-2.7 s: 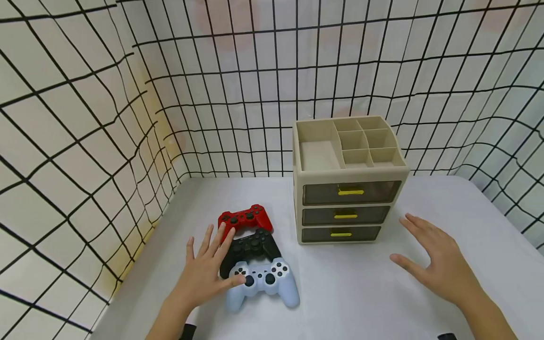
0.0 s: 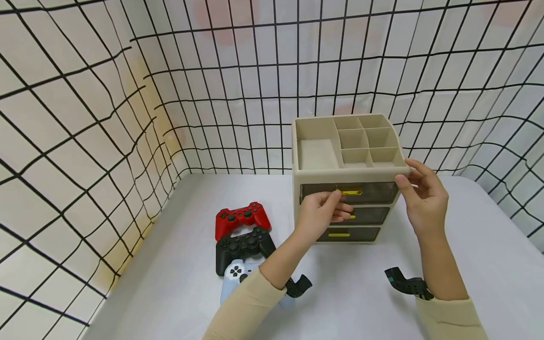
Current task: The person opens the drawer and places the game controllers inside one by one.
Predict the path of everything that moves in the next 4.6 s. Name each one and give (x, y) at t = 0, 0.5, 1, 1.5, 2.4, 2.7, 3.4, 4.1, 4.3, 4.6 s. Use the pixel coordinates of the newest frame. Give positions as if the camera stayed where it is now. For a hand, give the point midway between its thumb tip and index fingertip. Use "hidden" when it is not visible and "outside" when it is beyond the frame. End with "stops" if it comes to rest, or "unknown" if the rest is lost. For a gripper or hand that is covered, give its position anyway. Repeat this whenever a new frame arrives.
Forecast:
translucent drawer with yellow handle: (348, 193) (349, 193) (350, 197) (353, 207) (356, 220) (358, 225) (363, 240) (365, 249) stops
left hand: (348, 196) (350, 195) (351, 199) (353, 210) (356, 222) (358, 227) (362, 242) (364, 253) (363, 254) (342, 265)

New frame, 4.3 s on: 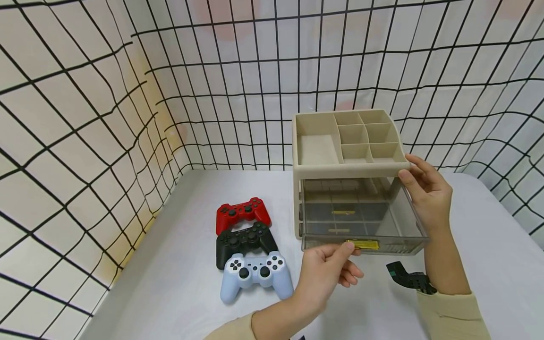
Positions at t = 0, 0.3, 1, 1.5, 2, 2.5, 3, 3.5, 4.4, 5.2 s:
red game controller: (242, 212) (242, 212) (242, 212) (242, 212) (242, 212) (242, 212) (241, 211) (241, 206) (229, 200) (230, 200)
left hand: (361, 249) (340, 260) (263, 244) (224, 206) (221, 203) (228, 207) (231, 202) (228, 195) (210, 191) (207, 187)

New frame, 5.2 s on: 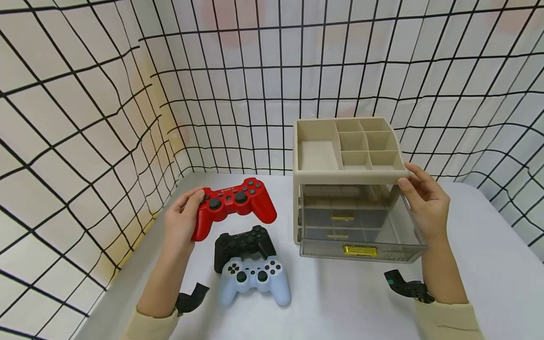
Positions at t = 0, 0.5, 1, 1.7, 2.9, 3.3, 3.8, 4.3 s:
red game controller: (231, 202) (264, 202) (306, 205) (352, 205) (361, 213) (367, 221) (361, 222) (358, 219)
left hand: (208, 189) (240, 184) (281, 184) (324, 183) (345, 190) (347, 201) (339, 212) (338, 209)

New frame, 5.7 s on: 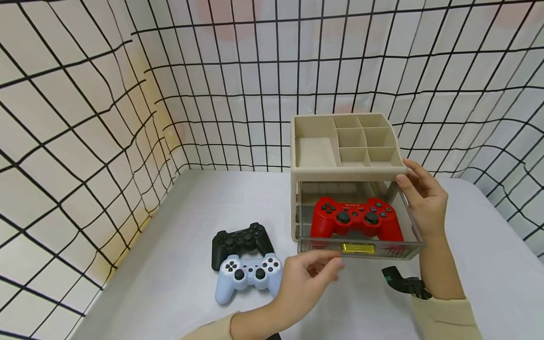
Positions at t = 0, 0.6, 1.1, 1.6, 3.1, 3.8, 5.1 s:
translucent drawer with yellow handle: (359, 248) (359, 248) (357, 237) (353, 214) (347, 196) (346, 193) (345, 191)
left hand: (347, 259) (356, 250) (353, 239) (350, 216) (346, 196) (344, 193) (338, 218)

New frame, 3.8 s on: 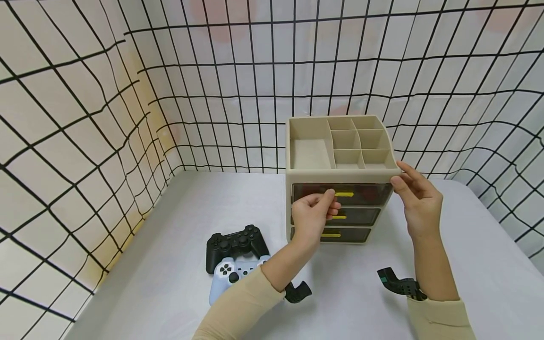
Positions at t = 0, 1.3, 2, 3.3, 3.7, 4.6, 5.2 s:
translucent drawer with yellow handle: (338, 217) (336, 217) (337, 224) (342, 255) stops
left hand: (339, 195) (333, 219) (335, 224) (339, 256) (340, 260) (301, 270) (234, 232)

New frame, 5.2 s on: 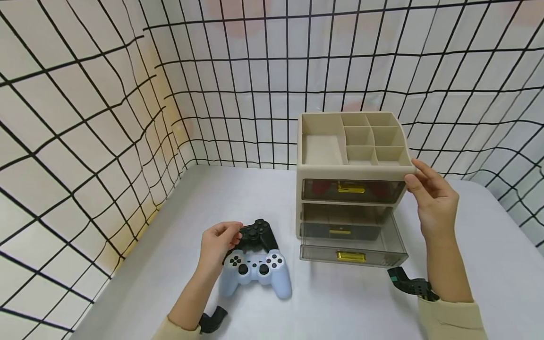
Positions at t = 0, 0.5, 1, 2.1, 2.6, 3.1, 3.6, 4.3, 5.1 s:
black game controller: (250, 236) (250, 236) (250, 236) (242, 235) (238, 223) (242, 217) (251, 218) (277, 217) (320, 214)
left hand: (244, 226) (221, 224) (225, 231) (232, 223) (226, 214) (226, 208) (235, 209) (259, 208) (299, 200)

